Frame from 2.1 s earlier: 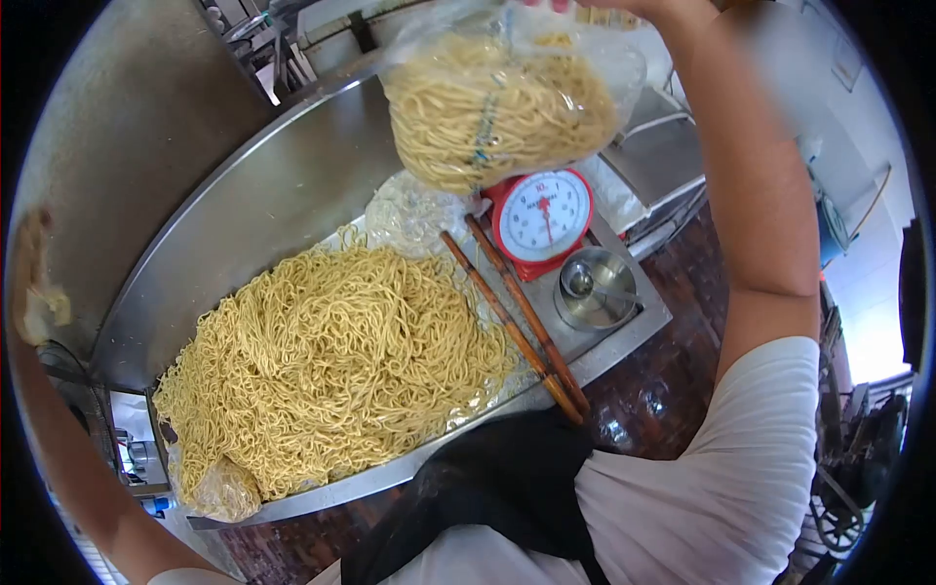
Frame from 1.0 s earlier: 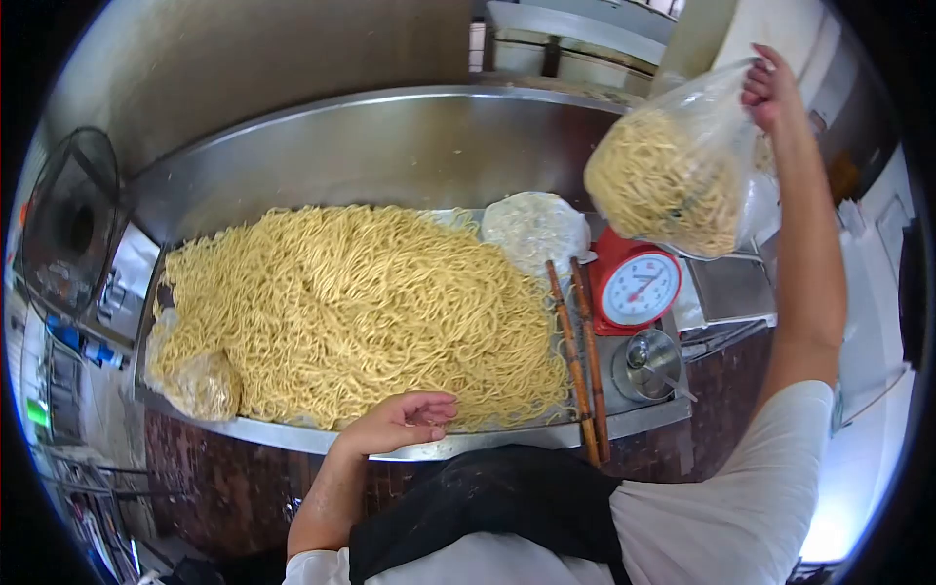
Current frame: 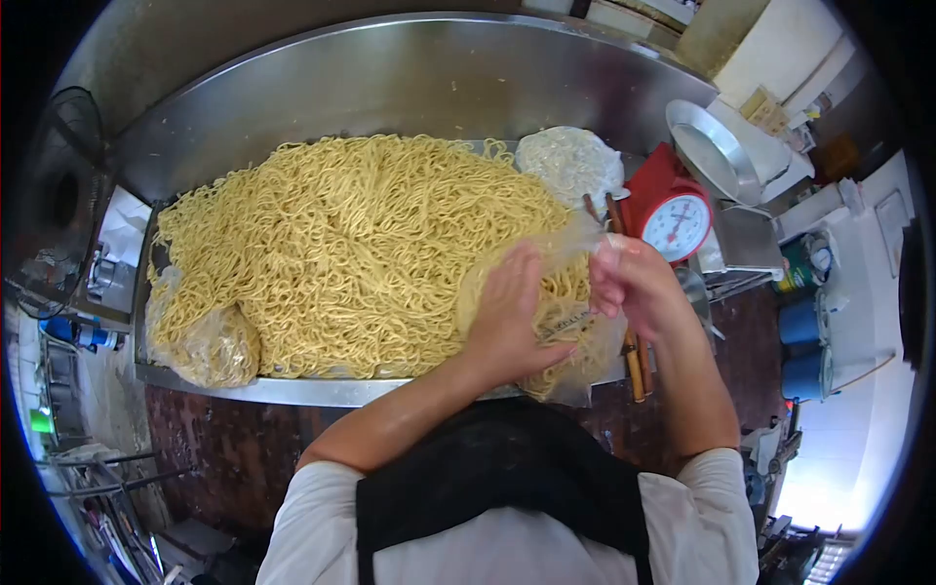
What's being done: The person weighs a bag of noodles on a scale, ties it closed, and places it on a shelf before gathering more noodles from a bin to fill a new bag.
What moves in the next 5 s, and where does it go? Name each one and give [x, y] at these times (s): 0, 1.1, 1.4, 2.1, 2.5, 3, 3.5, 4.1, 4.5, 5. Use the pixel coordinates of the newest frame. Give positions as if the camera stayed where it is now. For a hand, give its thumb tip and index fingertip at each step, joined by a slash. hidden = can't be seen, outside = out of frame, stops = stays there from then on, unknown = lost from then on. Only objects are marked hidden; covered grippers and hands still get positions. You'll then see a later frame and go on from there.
clear plastic bag of noodles: [544, 310] [559, 314] [576, 314] [566, 315] [575, 307] [555, 309] stops
left hand: [568, 333]/[530, 252] [569, 315]/[579, 295] [588, 340]/[582, 327] [494, 374]/[488, 361] [609, 286]/[594, 236] [593, 302]/[610, 270] [582, 324]/[592, 315] [516, 317]/[522, 312] [586, 309]/[603, 279] [572, 316]/[586, 300]
right hand: [606, 250]/[606, 275] [595, 304]/[589, 311] [595, 319]/[592, 331] [609, 270]/[621, 296] [597, 371]/[608, 372] [606, 302]/[600, 300] [605, 313]/[600, 331] [593, 298]/[605, 317] [603, 304]/[606, 296] [595, 306]/[587, 319]

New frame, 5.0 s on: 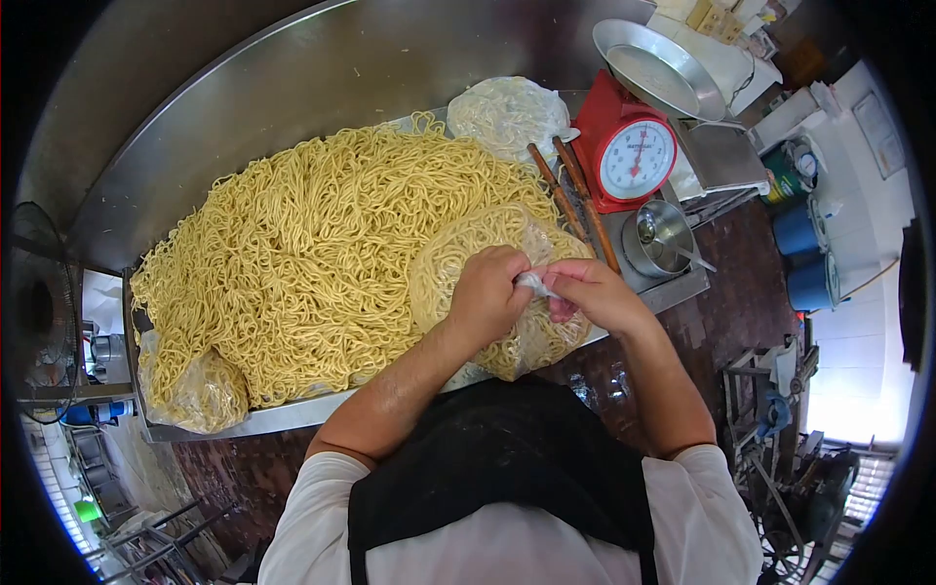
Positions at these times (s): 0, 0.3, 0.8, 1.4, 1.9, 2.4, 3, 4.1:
clear plastic bag of noodles: [500, 290] [507, 289] [492, 291] [485, 297] [509, 293] [513, 289] [519, 290] [710, 430]
left hand: [522, 290]/[533, 270] [460, 282]/[474, 269] [527, 281]/[530, 252] [517, 293]/[523, 281] [527, 279]/[534, 265] [524, 292]/[536, 264] [486, 292]/[497, 275] [630, 396]/[631, 389]
right hand: [544, 275]/[539, 291] [551, 283]/[565, 297] [537, 286]/[531, 273] [533, 274]/[526, 275] [542, 308]/[549, 294] [540, 277]/[541, 273] [531, 285]/[539, 280] [705, 497]/[711, 495]

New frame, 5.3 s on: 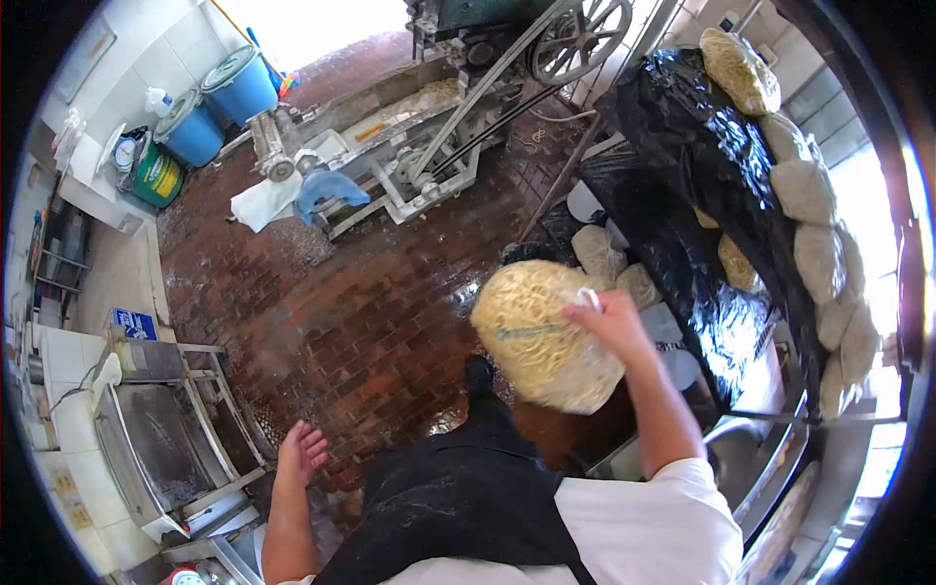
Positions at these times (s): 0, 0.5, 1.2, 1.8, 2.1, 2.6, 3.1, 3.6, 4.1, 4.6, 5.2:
clear plastic bag of noodles: [548, 333] [646, 219] [695, 340] hidden hidden hidden hidden hidden hidden hidden hidden
left hand: [303, 423]/[313, 425] [345, 385]/[337, 384] [336, 388]/[333, 391] [422, 397]/[414, 400] [429, 387]/[421, 391] [358, 422]/[359, 423] [299, 463]/[303, 465] [345, 547]/[351, 545] outside outside unknown
right hand: [568, 312]/[577, 321] [663, 194]/[676, 184] [747, 308]/[742, 307] [768, 269]/[767, 269] [755, 275]/[759, 276] [589, 313]/[595, 308] [464, 369]/[477, 368] [356, 337]/[359, 338] [317, 509]/[319, 505] outside outside

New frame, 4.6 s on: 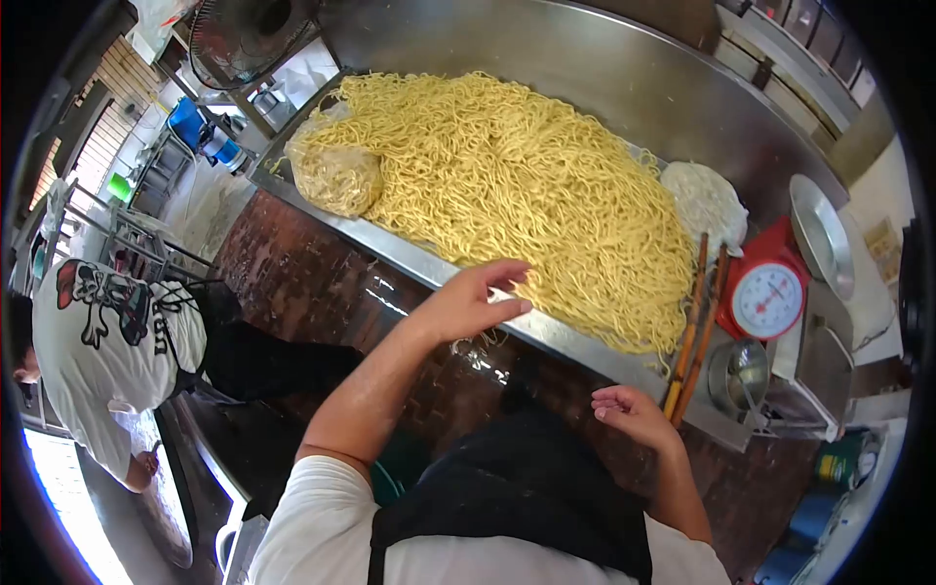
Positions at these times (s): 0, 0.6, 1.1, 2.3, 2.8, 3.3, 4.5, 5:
clear plastic bag of noodles: [336, 175] [340, 174] [329, 171] [324, 174] [318, 170] [318, 179] [325, 180] [317, 164]
bunch of loose yellow noodles: hidden hidden [354, 134] [355, 116] [348, 107] [385, 102] [364, 143] [340, 109]
left hand: [522, 303]/[522, 266] [345, 121]/[339, 104] [308, 117]/[307, 118] [346, 118]/[363, 111] [291, 128]/[314, 115] [291, 132]/[304, 129] [326, 127]/[335, 120] [322, 110]/[340, 102]
right hand: [597, 413]/[594, 397] [425, 159]/[427, 148] [364, 123]/[361, 102] [310, 158]/[308, 147] [423, 69]/[417, 70] [533, 53]/[550, 57] [376, 129]/[375, 125] [357, 108]/[360, 92]

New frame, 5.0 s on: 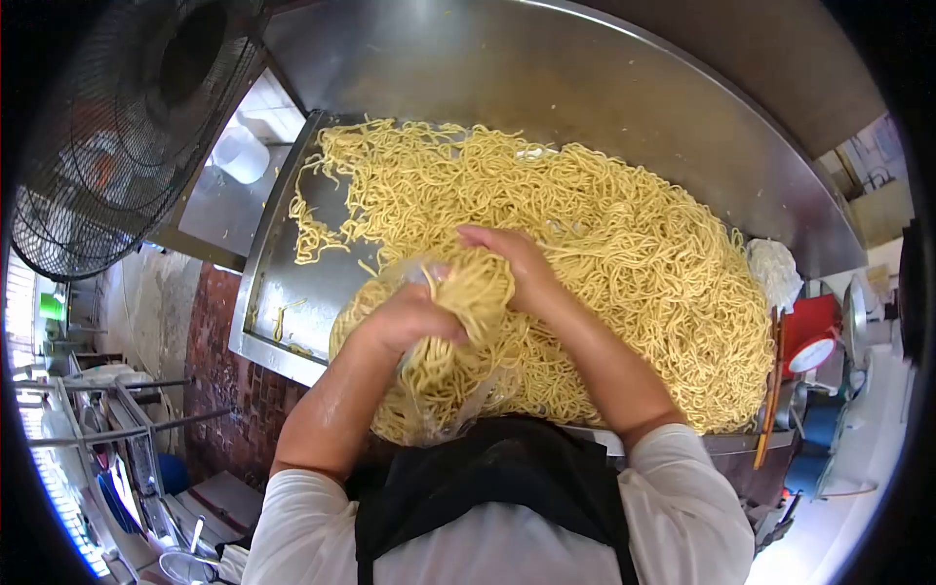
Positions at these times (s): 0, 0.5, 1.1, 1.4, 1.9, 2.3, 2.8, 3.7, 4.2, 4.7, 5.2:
clear plastic bag of noodles: [431, 380] [432, 384] [408, 390] [404, 388] [411, 397] [359, 463] [421, 334] [412, 371] [396, 371] [393, 373] [391, 443]
bunch of loose yellow noodles: [471, 290] [567, 239] [459, 304] [407, 338] [412, 331] [427, 326] [487, 330] [537, 223] [416, 306] [407, 326] [457, 316]
left hand: [465, 327]/[486, 290] [432, 354]/[445, 332] [357, 378]/[364, 366] [352, 383]/[362, 366] [357, 334]/[362, 322] [303, 422]/[345, 302] [496, 301]/[483, 269] [370, 336]/[379, 318] [339, 359]/[348, 339] [327, 346]/[331, 324] [384, 369]/[404, 247]
right hand: [481, 265]/[471, 224] [688, 123]/[673, 114] [653, 200]/[647, 180] [372, 308]/[386, 285] [440, 361]/[433, 325] [319, 389]/[293, 357] [387, 378]/[380, 348] [709, 127]/[705, 121] [451, 204]/[455, 190] [492, 352]/[482, 314] [342, 346]/[328, 320]

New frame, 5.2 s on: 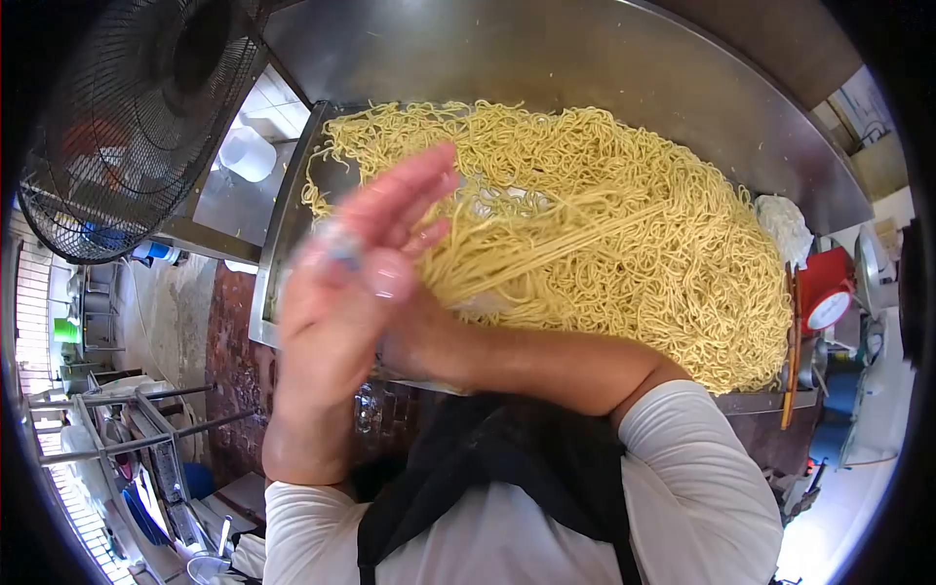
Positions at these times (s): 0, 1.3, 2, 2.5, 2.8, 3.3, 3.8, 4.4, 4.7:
clear plastic bag of noodles: [417, 358] [420, 330] [452, 334] [419, 329] [411, 325] [389, 335] [418, 317] [449, 330] [449, 329]
bunch of loose yellow noodles: [475, 263] [453, 262] [438, 237] [515, 255] [401, 270] [418, 292] [489, 290] [450, 236] [416, 258]
left hand: [409, 258]/[422, 170] [348, 317]/[348, 282] [430, 270]/[437, 234] [358, 322]/[353, 291] [353, 314]/[354, 270] [305, 289]/[325, 270] [271, 267]/[306, 220] [488, 252]/[480, 223] [403, 241]/[406, 229]
right hand: [363, 302]/[348, 277] [549, 239]/[543, 226] [482, 279]/[459, 254] [678, 210]/[675, 199] [558, 217]/[541, 181] [463, 312]/[474, 281] [548, 298]/[542, 283] [432, 241]/[448, 214] [533, 307]/[538, 287]

